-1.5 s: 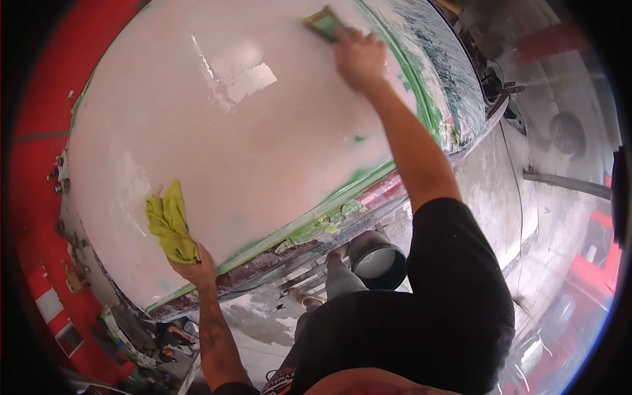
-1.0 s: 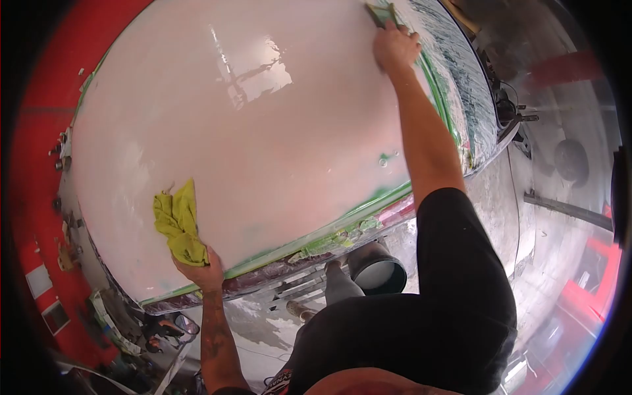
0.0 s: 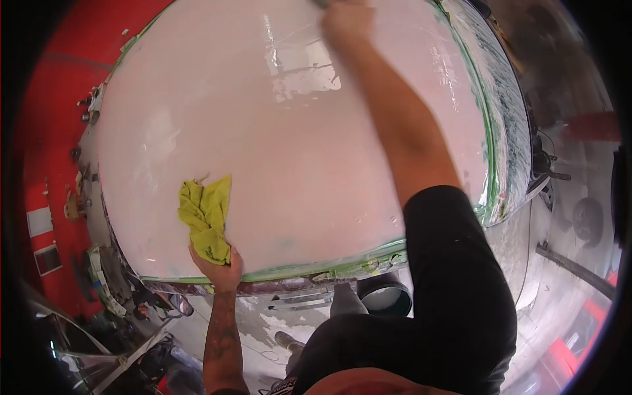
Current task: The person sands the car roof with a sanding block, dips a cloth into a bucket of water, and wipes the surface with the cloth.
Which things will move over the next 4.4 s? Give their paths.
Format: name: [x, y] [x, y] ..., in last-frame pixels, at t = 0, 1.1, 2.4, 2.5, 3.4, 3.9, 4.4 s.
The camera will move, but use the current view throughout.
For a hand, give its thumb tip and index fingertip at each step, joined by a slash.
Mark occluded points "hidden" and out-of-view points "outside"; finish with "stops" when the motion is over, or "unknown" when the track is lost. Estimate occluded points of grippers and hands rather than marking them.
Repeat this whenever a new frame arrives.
green sanding block with sandpaper: [321, 3] [266, 40] [229, 164] [387, 148] [220, 239] [379, 209] [455, 188]
yellow-green cloth: [205, 218] [206, 217] [203, 216] [179, 226] [170, 231] [171, 236] [207, 230]
left hand: [231, 250]/[194, 238] [232, 248]/[198, 234] [216, 245]/[190, 231] [185, 247]/[165, 237] [179, 248]/[158, 241] [188, 248]/[165, 242] [241, 243]/[198, 235]
right hand: [327, 15]/[327, 11] [283, 55]/[281, 46] [248, 186]/[240, 164] [366, 172]/[378, 150] [232, 260]/[225, 242] [365, 231]/[385, 217] [437, 207]/[453, 196]

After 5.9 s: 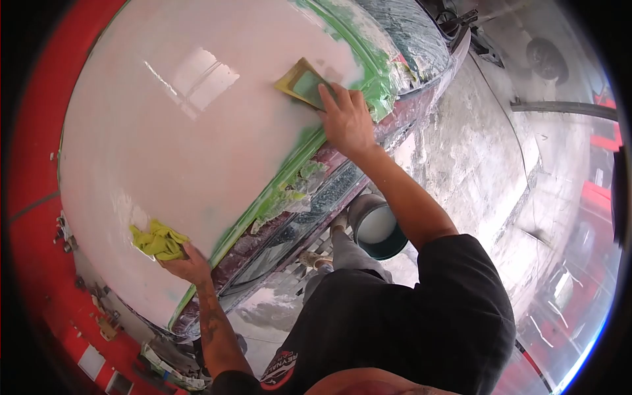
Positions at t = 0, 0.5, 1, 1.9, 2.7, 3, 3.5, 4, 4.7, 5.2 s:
green sanding block with sandpaper: [307, 86] [318, 32] [289, 4] outside [154, 47] [121, 72] outside [99, 137] [100, 203] outside
right hand: [325, 103]/[325, 79] [324, 54]/[328, 32] [300, 24]/[301, 9] [288, 11]/outside outside [131, 77]/[132, 70] outside [104, 138]/[105, 135] [106, 205]/[108, 194] [230, 2]/outside

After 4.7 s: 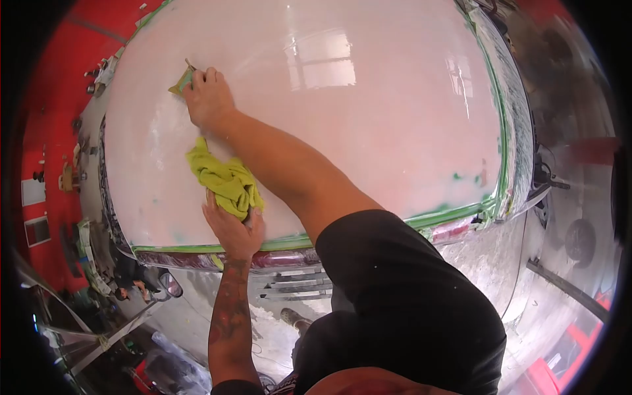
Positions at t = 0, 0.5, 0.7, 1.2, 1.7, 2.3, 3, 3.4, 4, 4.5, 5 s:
green sanding block with sandpaper: [186, 82] [468, 42] [274, 47] [472, 66] [439, 103] [467, 157] [484, 171] [498, 138] [497, 131] [397, 9] [441, 32]
right hand: [192, 90]/[202, 81] [456, 46]/[467, 44] [275, 64]/[285, 58] [465, 75]/[470, 71] [433, 127]/[441, 109] [459, 183]/[476, 166] [479, 191]/[494, 178] [489, 155]/[500, 146] [492, 150]/[503, 137] [403, 26]/[408, 22] [447, 31]/[453, 32]

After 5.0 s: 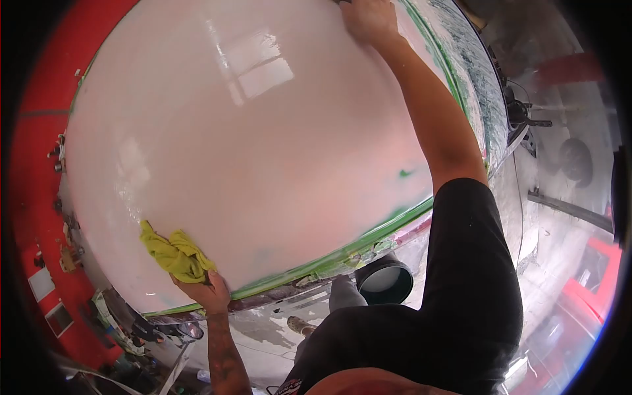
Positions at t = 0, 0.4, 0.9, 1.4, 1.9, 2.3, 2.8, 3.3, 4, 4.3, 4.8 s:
green sanding block with sandpaper: [343, 2] outside [380, 28] [443, 70] [431, 135] [453, 150] [378, 186] [238, 253] [338, 205] [153, 271] [243, 173]
yellow-green cloth: [178, 255] [178, 254] [177, 254] [178, 256] [179, 259] [179, 261] [139, 268] stops
left hand: [208, 272]/[173, 263] [208, 271]/[173, 263] [208, 271]/[174, 263] [209, 270]/[174, 263] [210, 269]/[177, 267] [210, 268]/[176, 269] [155, 281]/[139, 278] stops
right hand: outside [383, 8]/[395, 4] [389, 46]/[398, 32] [435, 93]/[444, 75] [425, 163]/[434, 139] [441, 171]/[452, 151] [365, 207]/[376, 186] [252, 271]/[244, 257] [316, 221]/[325, 198] [171, 282]/[157, 272] [249, 198]/[251, 172]

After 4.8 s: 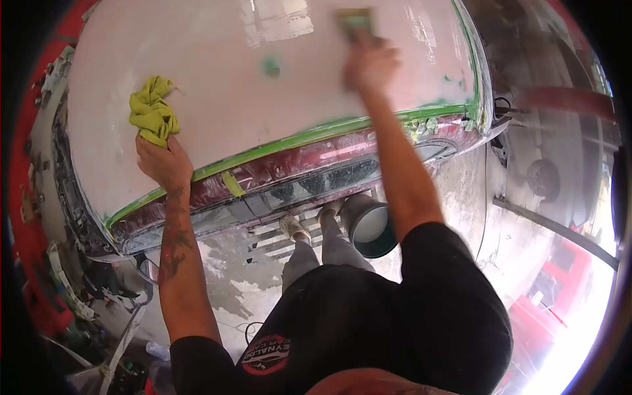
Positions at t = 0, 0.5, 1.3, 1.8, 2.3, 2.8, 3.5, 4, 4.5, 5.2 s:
green sanding block with sandpaper: [357, 27] [426, 40] [333, 67] [439, 26] [408, 6] [213, 25] outside outside outside outside
yellow-green cloth: [154, 111] [154, 111] [176, 101] stops
left hand: [171, 133]/[145, 127] [170, 136]/[143, 129] [202, 111]/[172, 117] [202, 109]/[170, 112] [201, 111]/[171, 112] [197, 114]/[165, 116] [198, 116]/[167, 114] [193, 119]/[164, 120] [195, 117]/[163, 119] [197, 117]/[167, 115]
right hand: [353, 46]/[359, 31] [419, 50]/[428, 41] [345, 95]/[339, 73] [430, 37]/[436, 29] [413, 25]/[413, 10] [224, 41]/[222, 37] outside outside outside outside

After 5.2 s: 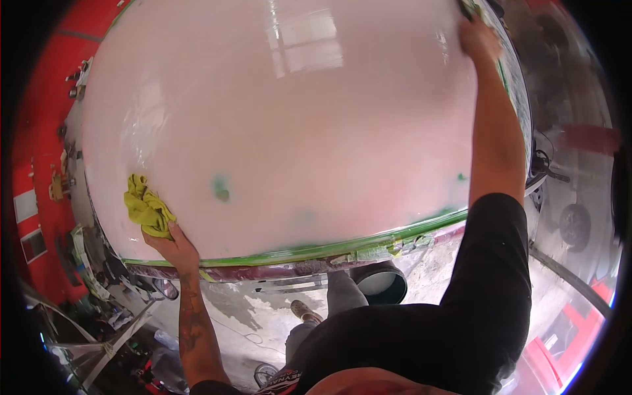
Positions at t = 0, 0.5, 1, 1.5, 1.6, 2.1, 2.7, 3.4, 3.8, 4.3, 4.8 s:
green sanding block with sandpaper: [468, 11] [138, 102] [485, 32] [137, 158] [144, 156] [474, 63] [474, 119] [467, 114] [459, 39] outside outside
yellow-green cloth: [148, 206] [148, 207] [148, 207] [147, 210] [147, 210] [147, 210] [149, 210] [190, 199] stops
left hand: [171, 222]/[147, 218] [169, 222]/[145, 219] [169, 222]/[145, 219] [171, 224]/[146, 218] [170, 223]/[145, 219] [170, 222]/[145, 221] [169, 220]/[152, 220] [216, 217]/[186, 208] stops
right hand: [464, 20]/[474, 13] [147, 118]/[152, 110] [480, 41]/[489, 39] [151, 172]/[153, 164] [162, 168]/[159, 159] [463, 75]/[473, 71] [466, 146]/[477, 127] [469, 145]/[474, 123] [456, 60]/[461, 48] [425, 21]/[426, 15] [443, 11]/[450, 11]

